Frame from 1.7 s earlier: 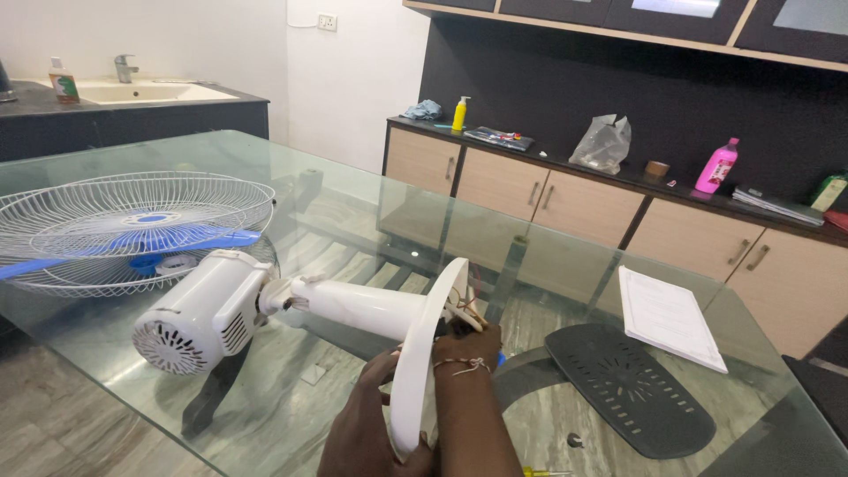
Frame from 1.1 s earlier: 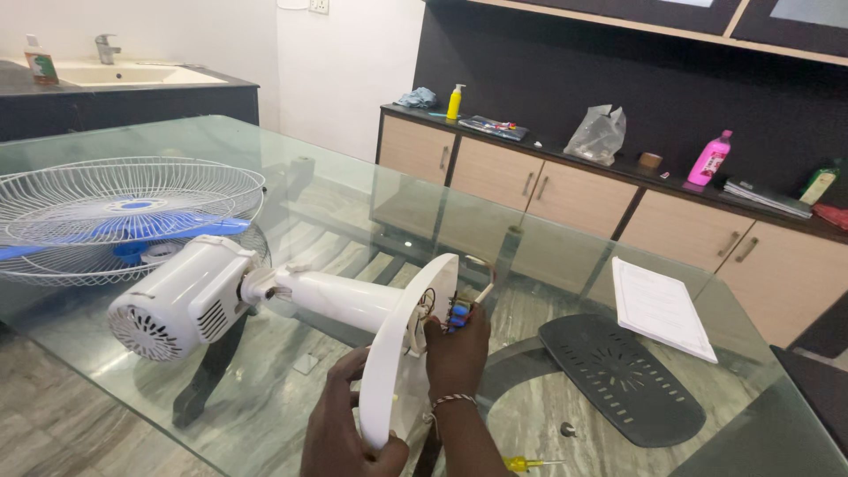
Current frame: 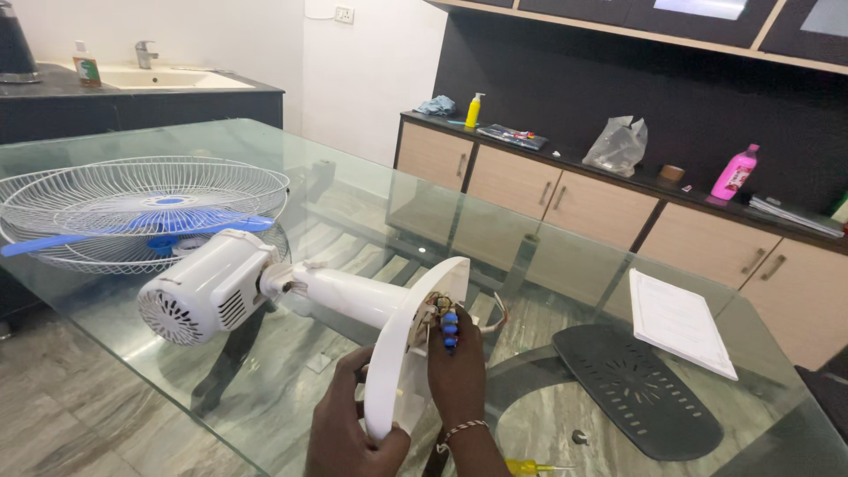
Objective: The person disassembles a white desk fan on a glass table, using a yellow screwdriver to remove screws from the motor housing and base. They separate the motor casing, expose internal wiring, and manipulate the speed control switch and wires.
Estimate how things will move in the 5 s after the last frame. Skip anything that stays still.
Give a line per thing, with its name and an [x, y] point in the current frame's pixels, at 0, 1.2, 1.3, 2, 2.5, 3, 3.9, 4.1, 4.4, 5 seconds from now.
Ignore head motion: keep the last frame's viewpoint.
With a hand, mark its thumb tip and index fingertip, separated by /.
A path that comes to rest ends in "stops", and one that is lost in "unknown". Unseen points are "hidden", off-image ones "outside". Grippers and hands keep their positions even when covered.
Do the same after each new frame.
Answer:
white desk fan body: [338, 295] [332, 299] [334, 298] [336, 298] [328, 300] [324, 306] [312, 299] [311, 300] [324, 300] [330, 284]
black speed switch with blue buttons: [449, 326] [434, 330] [431, 335] [423, 341] [426, 340] [408, 350] [377, 367] [372, 364] [382, 355] [389, 341]
left hand: [390, 423]/[375, 341] [411, 407]/[382, 341] [414, 404]/[384, 341] [407, 394]/[389, 337] [403, 391]/[388, 335] [413, 405]/[386, 331] [364, 400]/[344, 345] [358, 397]/[342, 352] [367, 401]/[356, 352] [385, 395]/[370, 325]
right hand: [435, 324]/[450, 306] [423, 343]/[444, 314] [413, 353]/[438, 320] [406, 366]/[429, 343] [408, 361]/[431, 343] [413, 359]/[423, 345] [374, 387]/[389, 360] [369, 388]/[388, 346] [374, 382]/[387, 337] [384, 364]/[394, 327]

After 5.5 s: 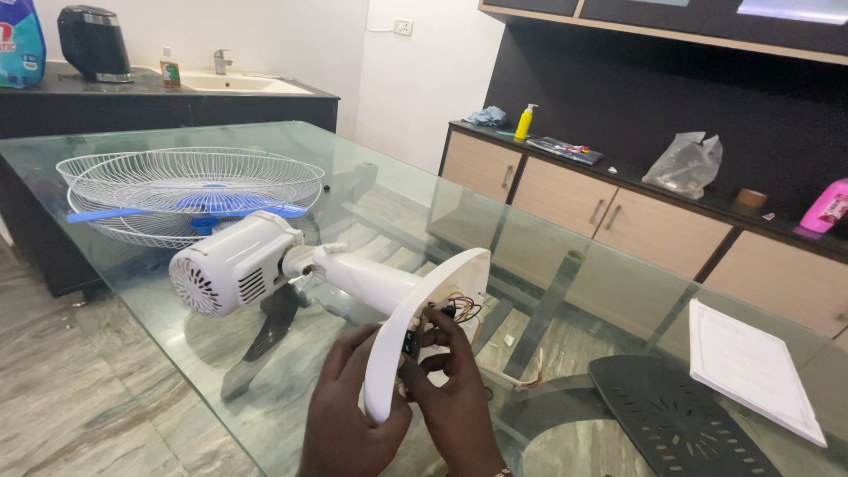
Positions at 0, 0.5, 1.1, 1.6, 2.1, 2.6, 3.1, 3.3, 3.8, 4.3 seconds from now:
white desk fan body: [355, 278] [353, 282] [352, 279] [351, 278] [372, 278] [404, 266] [401, 249] [408, 244] stops
black speed switch with blue buttons: [411, 343] [418, 339] [416, 344] [412, 348] [422, 338] [418, 321] [395, 303] stops
left hand: [397, 397]/[389, 331] [407, 400]/[396, 330] [411, 392]/[393, 324] [390, 404]/[388, 328] [394, 389]/[408, 308] [382, 365]/[405, 309] [355, 333]/[379, 303] [361, 311]/[368, 294] [391, 294]/[378, 267] [394, 296]/[379, 275]
right hand: [401, 364]/[424, 318] [414, 355]/[424, 333] [413, 360]/[420, 349] [402, 368]/[417, 361] [413, 351]/[428, 348] [408, 341]/[428, 337] [380, 316]/[419, 291] [376, 316]/[407, 294] [381, 320]/[407, 296] [382, 323]/[406, 293]

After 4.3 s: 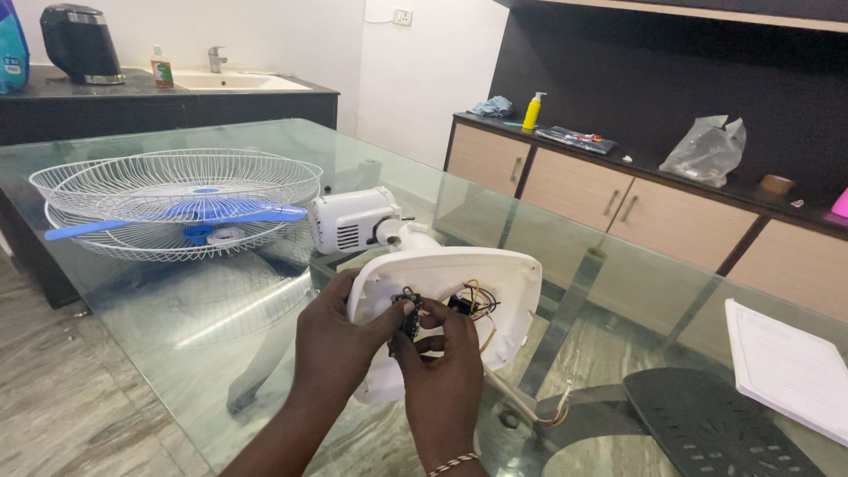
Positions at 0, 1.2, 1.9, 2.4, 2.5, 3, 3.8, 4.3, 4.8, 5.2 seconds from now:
left hand: [406, 308]/[387, 284] [407, 312]/[383, 281] [407, 338]/[378, 316] [411, 342]/[378, 314] [411, 345]/[378, 315] [415, 345]/[384, 316] [418, 345]/[383, 317] [419, 348]/[386, 317] stops
right hand: [393, 338]/[419, 303] [395, 365]/[431, 321] [397, 364]/[424, 323] [476, 382]/[478, 360] [519, 389]/[519, 374] outside outside outside [472, 376]/[472, 373] [426, 315]/[430, 311]

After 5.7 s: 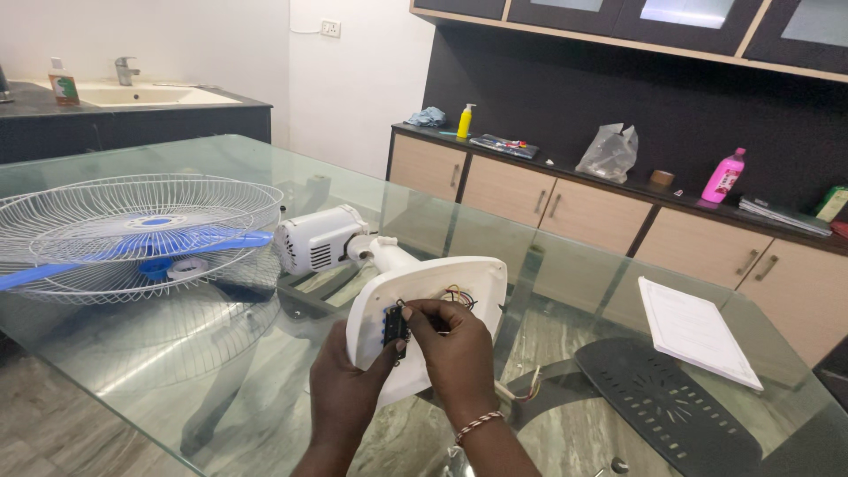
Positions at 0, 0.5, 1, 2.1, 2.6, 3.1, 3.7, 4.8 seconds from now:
yellow screwdriver: outside outside outside outside outside outside [474, 394] [453, 389]
right hand: [406, 312]/[408, 308] [403, 308]/[409, 311] [405, 307]/[407, 300] [412, 315]/[411, 301] [498, 381]/[505, 376] outside [469, 374]/[477, 366] [448, 367]/[458, 365]

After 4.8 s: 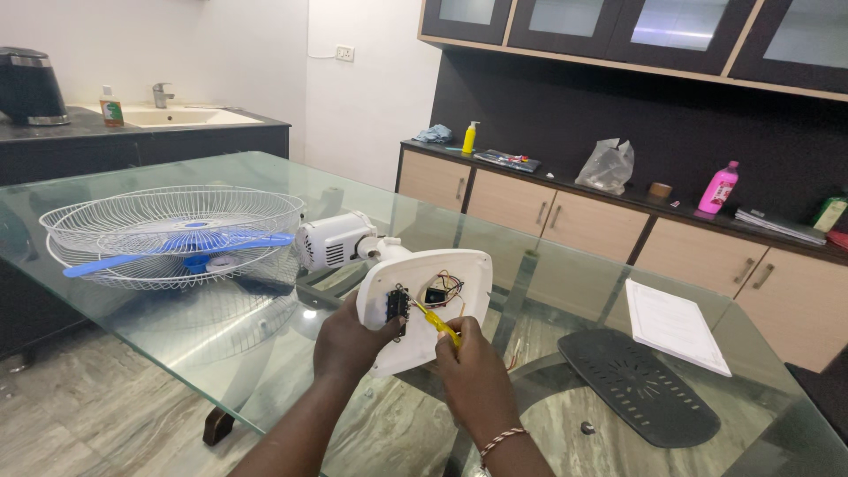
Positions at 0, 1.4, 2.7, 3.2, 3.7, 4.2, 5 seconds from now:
yellow screwdriver: [437, 322] [435, 319] [425, 317] [418, 315] [416, 320] [420, 323] [414, 315]
right hand: [442, 334]/[451, 336] [442, 332]/[449, 332] [423, 327]/[439, 316] [425, 323]/[436, 339] [416, 324]/[432, 325] [423, 316]/[417, 330] [419, 306]/[412, 317]

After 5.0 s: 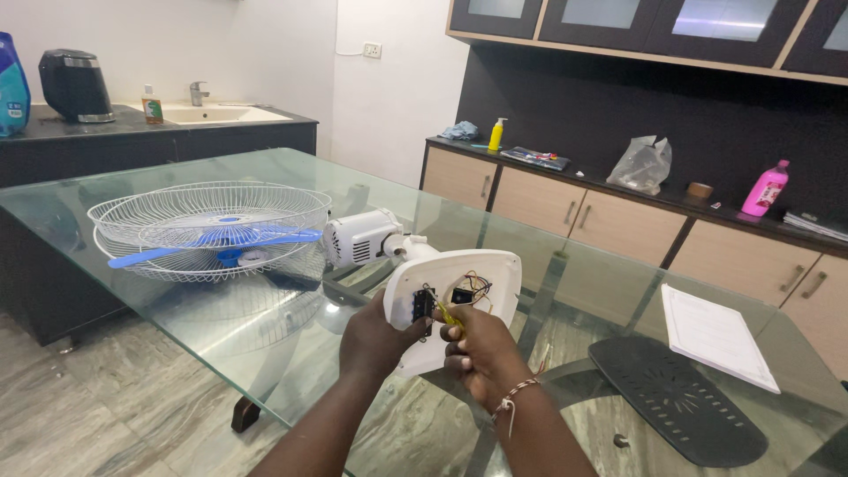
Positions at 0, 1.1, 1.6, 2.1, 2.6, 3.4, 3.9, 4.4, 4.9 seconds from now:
yellow screwdriver: [447, 317] [452, 318] [445, 327] [436, 311] [446, 332] [463, 361] [459, 358] [443, 365] [439, 367]
left hand: [429, 322]/[404, 294] [428, 326]/[405, 297] [429, 325]/[405, 299] [428, 324]/[406, 299] [429, 323]/[406, 298] [417, 346]/[399, 321] [413, 342]/[402, 315] [418, 336]/[403, 317] [417, 335]/[401, 314]
right hand: [446, 305]/[438, 317] [441, 312]/[449, 315] [442, 307]/[435, 317] [433, 310]/[439, 319] [435, 308]/[428, 316] [450, 360]/[449, 370] [443, 360]/[445, 365] [436, 370]/[441, 358] [433, 375]/[434, 359]

